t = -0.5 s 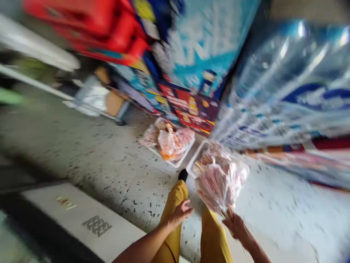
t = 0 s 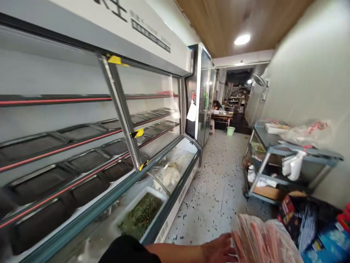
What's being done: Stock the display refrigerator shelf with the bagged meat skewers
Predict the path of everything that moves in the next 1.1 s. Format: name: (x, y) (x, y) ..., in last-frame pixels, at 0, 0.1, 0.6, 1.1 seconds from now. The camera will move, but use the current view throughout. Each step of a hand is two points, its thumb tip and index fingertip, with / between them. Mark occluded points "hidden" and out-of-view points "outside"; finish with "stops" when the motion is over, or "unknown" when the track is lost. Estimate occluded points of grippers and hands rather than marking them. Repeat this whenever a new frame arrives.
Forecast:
clear bag of pink meat skewers: (243, 262) (236, 213) (188, 152) (190, 134)
left hand: (229, 244)/(238, 243) (207, 210)/(221, 215) (175, 150)/(186, 150) (183, 137)/(189, 134)

